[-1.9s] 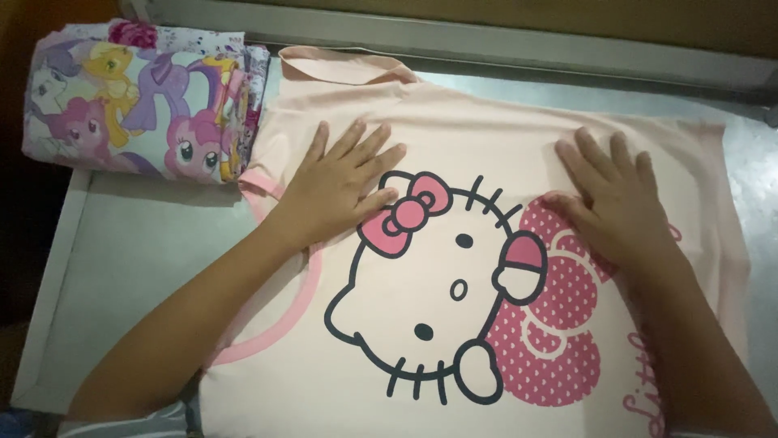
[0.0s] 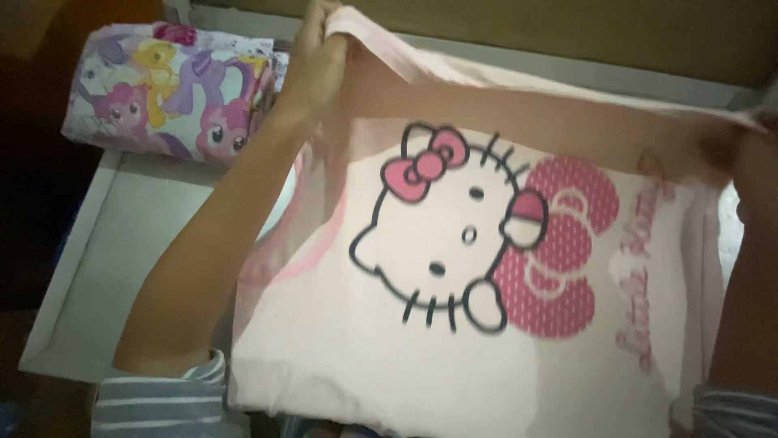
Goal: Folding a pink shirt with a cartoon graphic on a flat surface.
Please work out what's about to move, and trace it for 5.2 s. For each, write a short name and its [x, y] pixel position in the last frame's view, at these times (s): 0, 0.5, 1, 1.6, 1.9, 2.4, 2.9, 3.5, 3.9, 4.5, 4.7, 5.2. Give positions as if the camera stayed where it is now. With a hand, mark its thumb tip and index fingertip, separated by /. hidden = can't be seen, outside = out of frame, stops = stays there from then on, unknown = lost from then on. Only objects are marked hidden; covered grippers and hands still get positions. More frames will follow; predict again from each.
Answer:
pink Hello Kitty shirt: [486, 237] [501, 244] [493, 255] [495, 258] [495, 258] [498, 270] [498, 273] [501, 267] stops
left hand: [340, 30]/[345, 16] [285, 151]/[303, 124] [344, 164]/[335, 105] [392, 209]/[388, 153] [440, 202]/[431, 145] [442, 231]/[436, 183] [295, 157]/[315, 137] [383, 156]/[383, 130] [429, 202]/[431, 157] [433, 196]/[434, 149] [431, 198]/[434, 150] [385, 193]/[386, 144]

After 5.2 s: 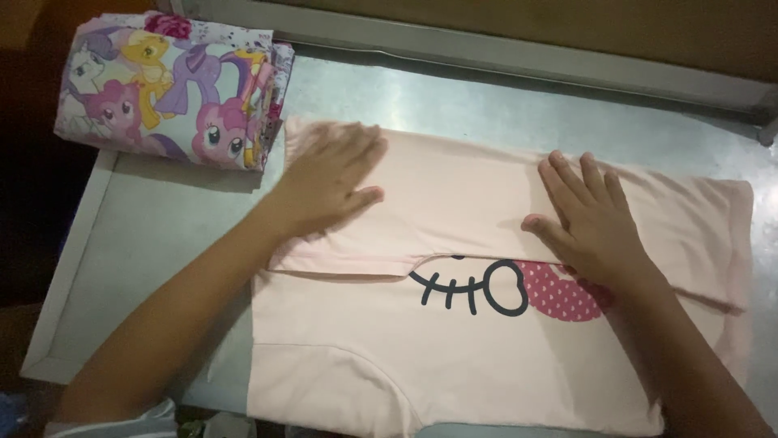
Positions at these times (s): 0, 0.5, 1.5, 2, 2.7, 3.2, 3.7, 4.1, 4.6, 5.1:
left hand: [384, 194]/[384, 141] [370, 204]/[373, 140] [375, 205]/[367, 133] [486, 220]/[493, 164] [485, 224]/[484, 157] [486, 223]/[485, 158] [486, 222]/[485, 155] [431, 216]/[436, 155] [379, 210]/[377, 140] [455, 207]/[446, 144]
right hand: [526, 220]/[546, 163] [523, 222]/[544, 165] [523, 225]/[558, 162] [524, 223]/[559, 160] [502, 195]/[524, 150] [635, 206]/[685, 171] [525, 220]/[547, 161] [500, 206]/[523, 154] [498, 207]/[521, 156] [499, 209]/[530, 152]

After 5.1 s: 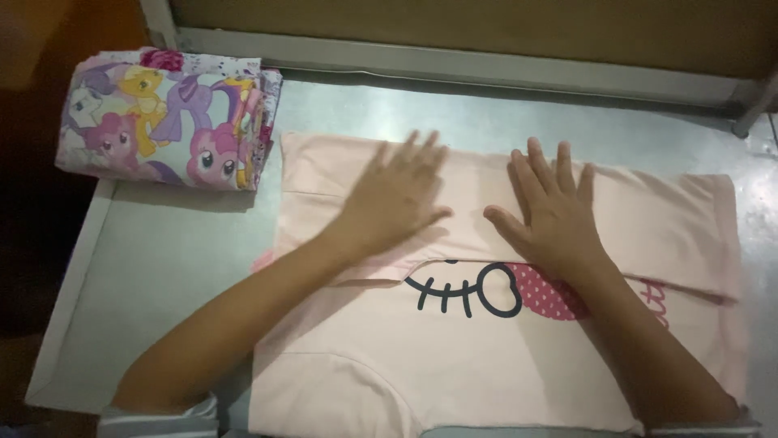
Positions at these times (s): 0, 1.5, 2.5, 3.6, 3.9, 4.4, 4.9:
left hand: [447, 212]/[435, 153] [451, 231]/[453, 172] [423, 214]/[406, 145] [456, 233]/[458, 172] [447, 232]/[450, 172] [317, 207]/[313, 172] [304, 233]/[296, 218]
right hand: [490, 212]/[517, 156] [502, 214]/[526, 161] [499, 216]/[537, 159] [595, 219]/[620, 180] [490, 230]/[509, 172] [490, 229]/[507, 175] [429, 272]/[417, 249]

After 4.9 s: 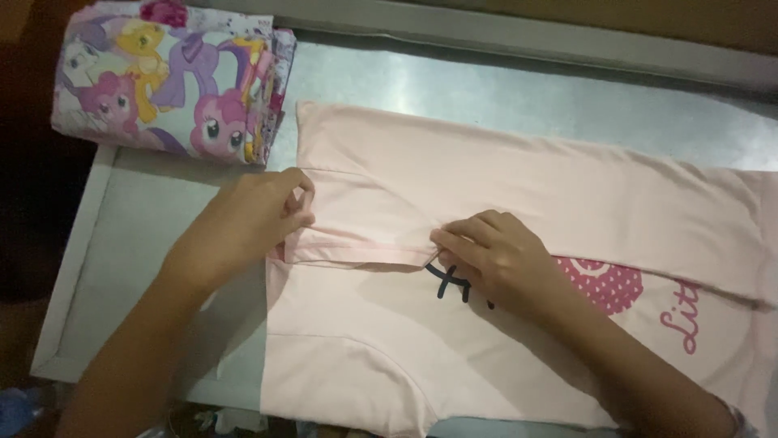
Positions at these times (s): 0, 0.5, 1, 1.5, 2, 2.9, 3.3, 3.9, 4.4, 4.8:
left hand: [313, 215]/[304, 197] [304, 214]/[308, 181] [311, 191]/[318, 161] [317, 202]/[323, 187] [364, 190]/[365, 145] [399, 193]/[390, 136] [392, 185]/[396, 142] [373, 165]/[362, 113] stops
right hand: [444, 260]/[433, 236] [447, 257]/[443, 239] [454, 246]/[452, 225] [445, 255]/[443, 236] [452, 229]/[458, 201] [419, 315]/[409, 229] [411, 222]/[413, 181] [416, 204]/[443, 139] [599, 190]/[647, 145] [672, 183]/[739, 153]

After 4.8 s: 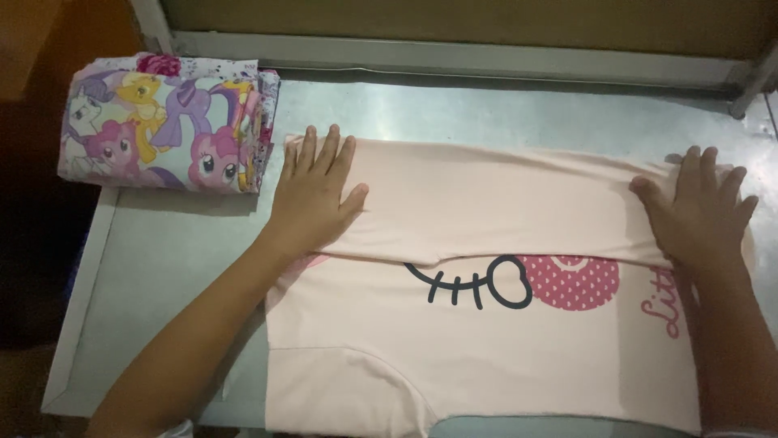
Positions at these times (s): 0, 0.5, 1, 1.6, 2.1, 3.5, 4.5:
pink Hello Kitty shirt: [508, 268] [508, 268] [508, 268] [508, 268] [508, 268] [508, 268] [517, 247]
left hand: [363, 189]/[347, 136] [365, 192]/[352, 141] [393, 211]/[388, 161] [394, 215]/[385, 164] [391, 225]/[389, 168] [335, 383]/[343, 361] [319, 274]/[323, 254]
right hand: [640, 184]/[697, 154] [526, 202]/[559, 144] [502, 217]/[517, 160] [606, 210]/[649, 153] [456, 235]/[463, 173] [606, 346]/[614, 337] [642, 344]/[657, 330]

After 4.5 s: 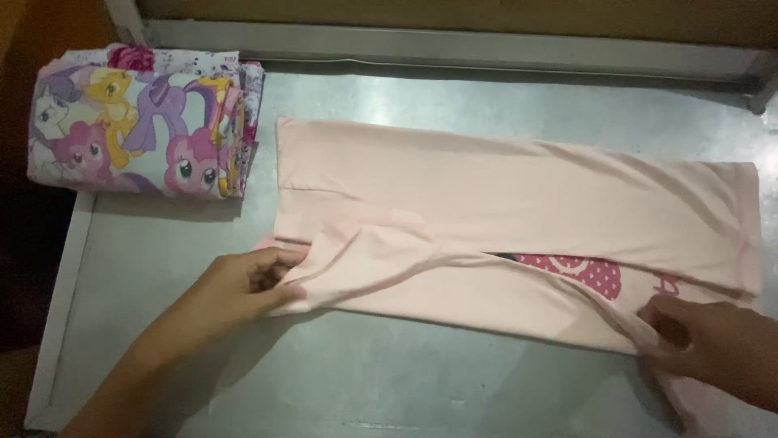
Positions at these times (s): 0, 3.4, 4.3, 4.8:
pink Hello Kitty shirt: [511, 249] [507, 206] [514, 207] [510, 231]
left hand: [301, 283]/[307, 260] [313, 192]/[276, 151] [387, 213]/[382, 153] [355, 226]/[345, 181]
right hand: [640, 348]/[656, 332] [647, 204]/[649, 158] [559, 223]/[583, 156] unknown

